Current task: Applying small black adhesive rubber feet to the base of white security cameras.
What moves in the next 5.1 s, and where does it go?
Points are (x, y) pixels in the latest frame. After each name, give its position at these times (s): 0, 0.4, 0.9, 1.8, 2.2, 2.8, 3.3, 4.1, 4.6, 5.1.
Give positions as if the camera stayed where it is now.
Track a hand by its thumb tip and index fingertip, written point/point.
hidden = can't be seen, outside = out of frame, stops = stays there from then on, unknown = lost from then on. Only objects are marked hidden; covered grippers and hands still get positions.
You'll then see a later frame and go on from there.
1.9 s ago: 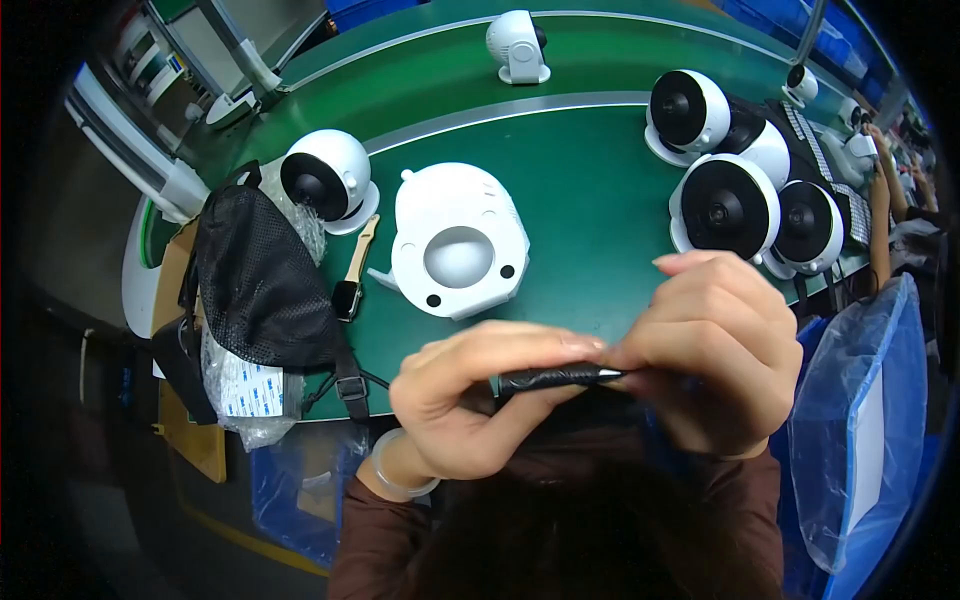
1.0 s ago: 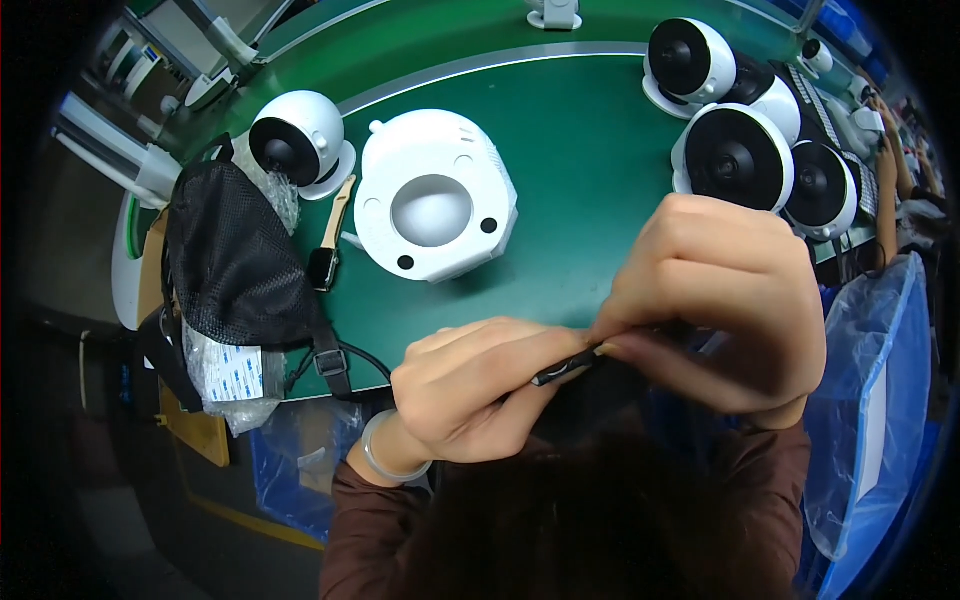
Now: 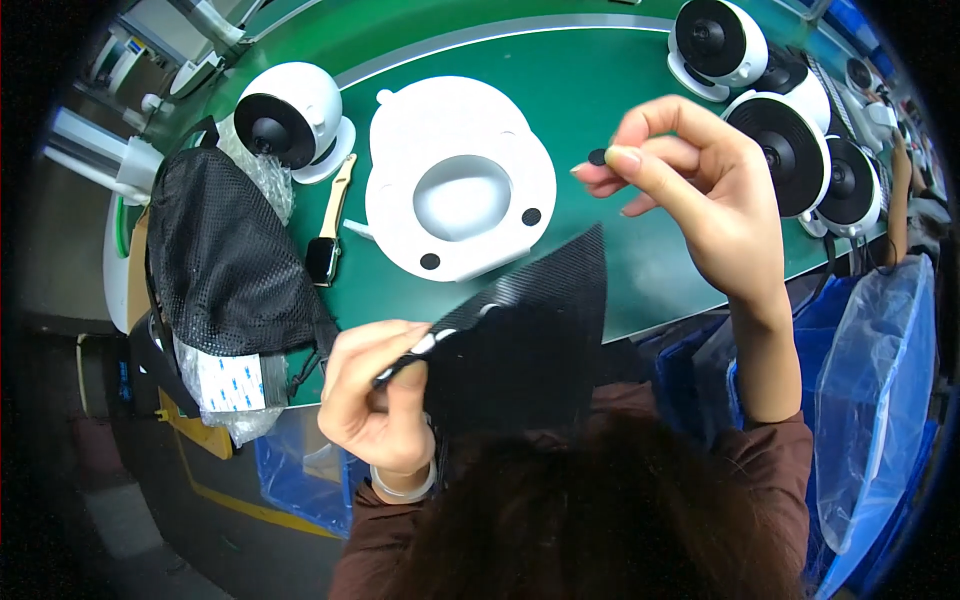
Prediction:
black sheet of adhesive rubber feet: (518, 345) (536, 378) (506, 338) (518, 336) (508, 343) (518, 412) (559, 358) (515, 366) (509, 370) (501, 362)
small black rubber foot: (598, 156) (597, 150) (547, 142) (525, 146) stops
small black rubber foot: hidden hidden hidden hidden hidden hidden (536, 208) (482, 267) (491, 241) (406, 197)
left hand: (419, 353)/(407, 331) (455, 376)/(444, 362) (423, 331)/(418, 307) (454, 328)/(450, 299) (429, 341)/(422, 314) (481, 371)/(488, 341) (498, 358)/(473, 356) (449, 338)/(454, 310) (457, 338)/(423, 292) (471, 320)/(377, 222)
right hand: (624, 153)/(612, 146) (608, 150)/(605, 141) (565, 133)/(559, 123) (542, 137)/(550, 130) (579, 108)/(584, 53) (539, 373)/(525, 341) (572, 199)/(570, 188) (522, 255)/(502, 235) (522, 230)/(520, 220) (442, 184)/(432, 168)

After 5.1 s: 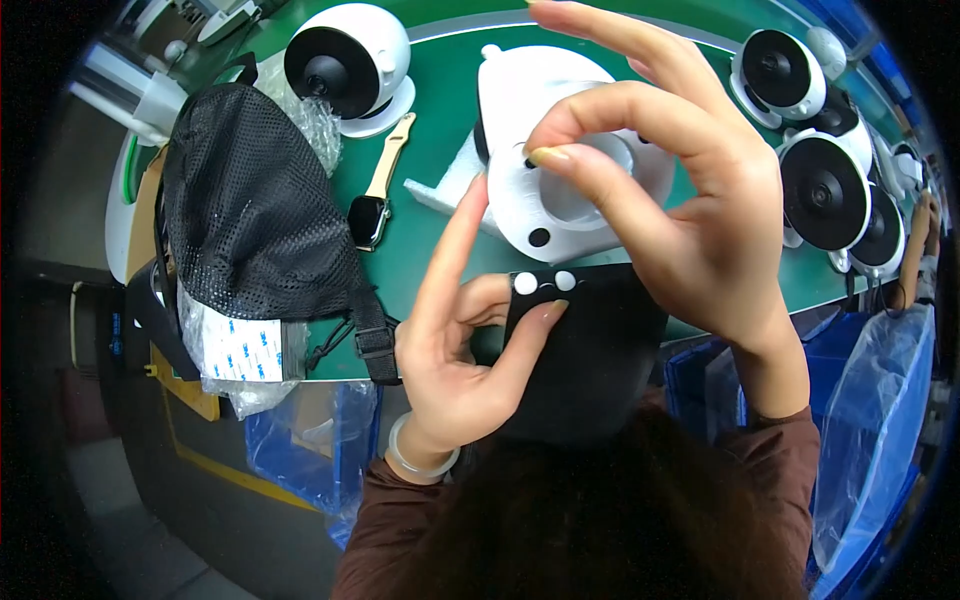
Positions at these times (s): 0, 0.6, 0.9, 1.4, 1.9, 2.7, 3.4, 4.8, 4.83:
black sheet of adhesive rubber feet: (582, 354) (580, 345) (575, 338) (575, 332) (580, 330) (582, 323) (578, 301) (592, 303) (593, 302)
white security camera: (558, 150) (552, 147) (555, 140) (556, 132) (558, 138) (548, 137) (556, 128) (564, 128) (566, 127)
left hand: (548, 306)/(462, 185) (557, 291)/(479, 172) (552, 285)/(482, 175) (550, 268)/(542, 217) (539, 268)/(528, 222) (545, 271)/(534, 223) (537, 254)/(522, 218) (535, 256)/(526, 227) (535, 255)/(526, 226)
right hand: (574, 156)/(570, 136) (549, 146)/(542, 137) (560, 163)/(571, 139) (584, 166)/(578, 142) (553, 156)/(555, 101) (581, 158)/(581, 140) (568, 145)/(576, 132) (552, 153)/(566, 101) (549, 152)/(565, 107)

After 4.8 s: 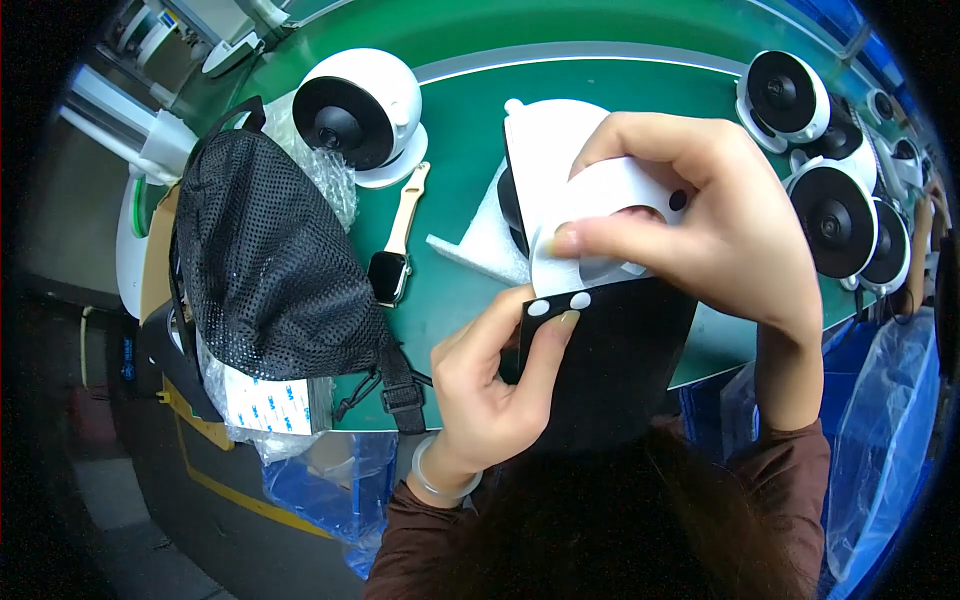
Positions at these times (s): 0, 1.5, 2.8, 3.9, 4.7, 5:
black sheet of adhesive rubber feet: (612, 360) (577, 368) (598, 410) (645, 436) (639, 437) (633, 418)
white security camera: (585, 192) outside outside hidden hidden hidden
white security camera: (833, 222) (833, 222) (658, 198) (607, 225) stops
left hand: (555, 316)/(546, 288) (489, 347)/(485, 331) (535, 360)/(538, 343) (604, 411)/(580, 354) (605, 413)/(607, 383) (580, 404)/(575, 368)
right hand: (570, 226)/(584, 175) outside (549, 134)/(588, 81) (684, 408)/(692, 373) (683, 388)/(677, 382) (758, 302)/(742, 285)

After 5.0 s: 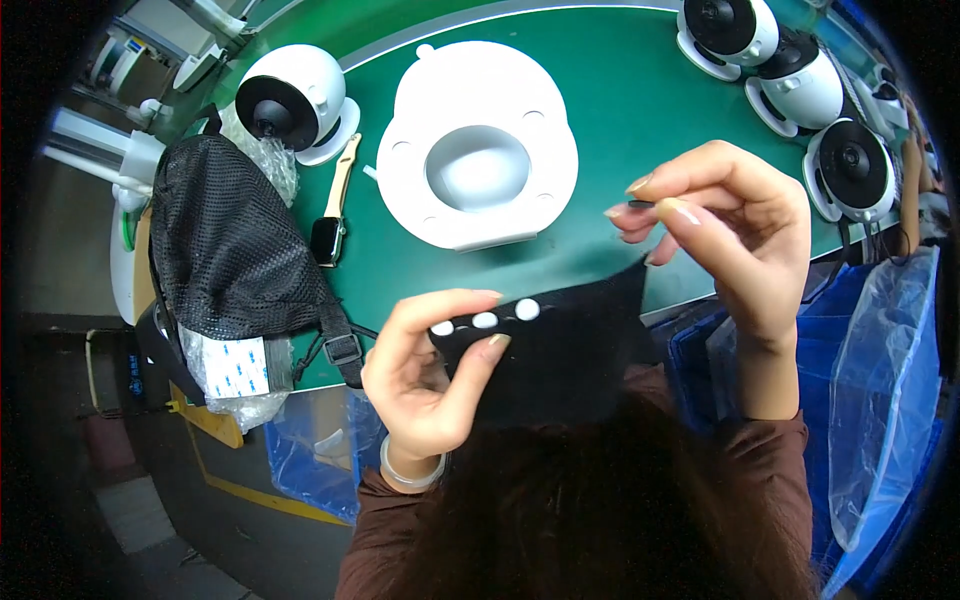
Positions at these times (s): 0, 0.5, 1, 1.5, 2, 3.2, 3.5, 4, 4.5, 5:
black sheet of adhesive rubber feet: (552, 352) (535, 345) (529, 345) (523, 349) hidden hidden (524, 343) (521, 343) (528, 362) (536, 384)
small black rubber foot: (641, 204) (634, 183) (557, 210) (550, 201) (555, 203) (557, 202) (557, 205) (553, 204) (543, 200) (534, 196)
left hand: (495, 341)/(474, 298) (481, 320)/(410, 237) (488, 315)/(420, 233) (495, 321)/(427, 233) unknown
right hand: (664, 199)/(642, 183) (645, 181)/(642, 163) (574, 201)/(580, 192) (569, 197)/(577, 181) (570, 197)/(579, 181) (571, 195)/(580, 177) (572, 194)/(579, 179) (573, 195)/(578, 178) (562, 195)/(559, 173) (577, 363)/(566, 317)

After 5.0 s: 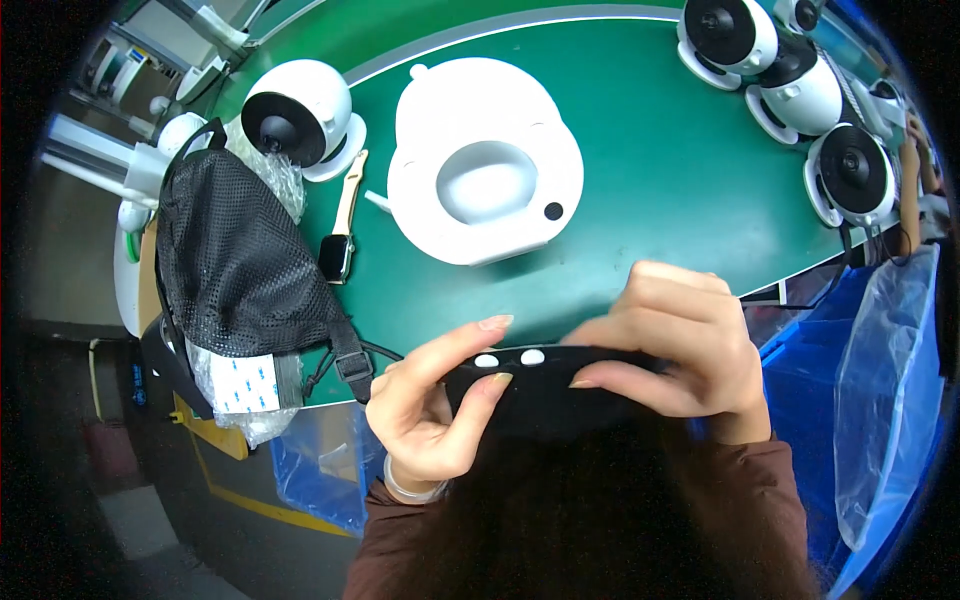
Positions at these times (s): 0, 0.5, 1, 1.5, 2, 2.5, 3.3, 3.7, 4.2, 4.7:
black sheet of adhesive rubber feet: (555, 396) (563, 389) (574, 370) (564, 370) (586, 379) (595, 373) (609, 391) (596, 385) (580, 378) (558, 355)
left hand: (511, 377)/(484, 322) (542, 357)/(538, 334) (534, 346)/(537, 311) (519, 357)/(524, 327) (530, 372)/(536, 348) (536, 373)/(545, 349) (532, 397)/(561, 370) (539, 376)/(566, 352) (538, 358)/(552, 336) (506, 347)/(505, 337)
right hand: (594, 375)/(585, 331) (600, 355)/(602, 313) (617, 346)/(621, 302) (636, 351)/(635, 264) (644, 351)/(628, 319) (629, 371)/(631, 317) (642, 390)/(652, 358) (624, 372)/(615, 346) (621, 347)/(618, 331) (673, 125)/(653, 117)

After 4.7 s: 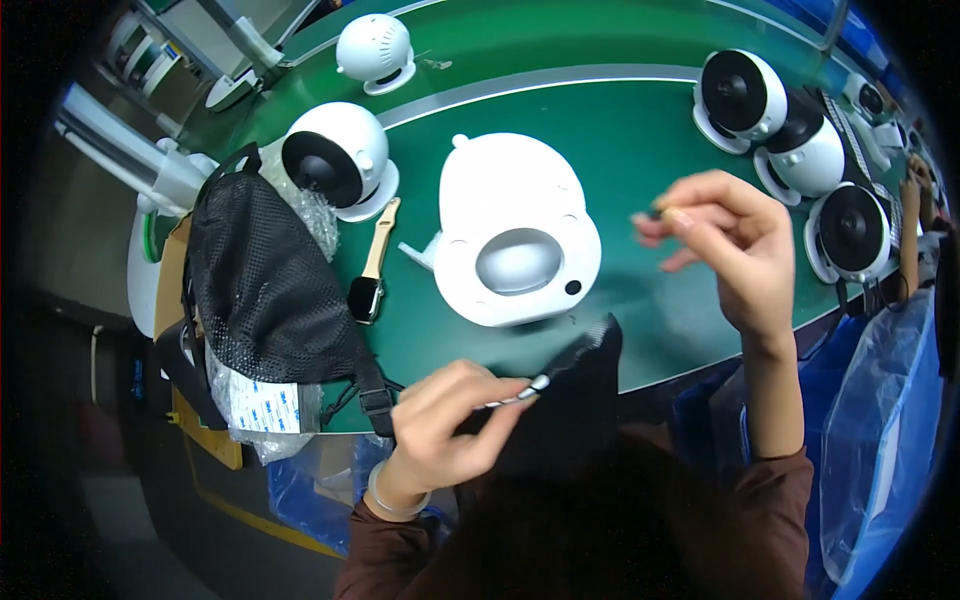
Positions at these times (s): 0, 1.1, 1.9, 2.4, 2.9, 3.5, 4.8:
black sheet of adhesive rubber feet: (562, 405) (551, 373) (556, 371) (555, 373) (536, 418) (565, 422) (530, 385)
small black rubber foot: (655, 211) (571, 224) stops
small black rubber foot: hidden hidden hidden hidden hidden (576, 387) (502, 307)
left hand: (517, 396)/(517, 388) (501, 354)/(497, 334) (508, 352)/(507, 331) (511, 351)/(508, 332) (484, 399)/(493, 380) unknown
right hand: (675, 212)/(658, 201) (587, 218)/(591, 206) (593, 213)/(592, 198) (580, 221)/(591, 203) (567, 400)/(564, 357) (608, 385)/(604, 369) (533, 309)/(524, 297)

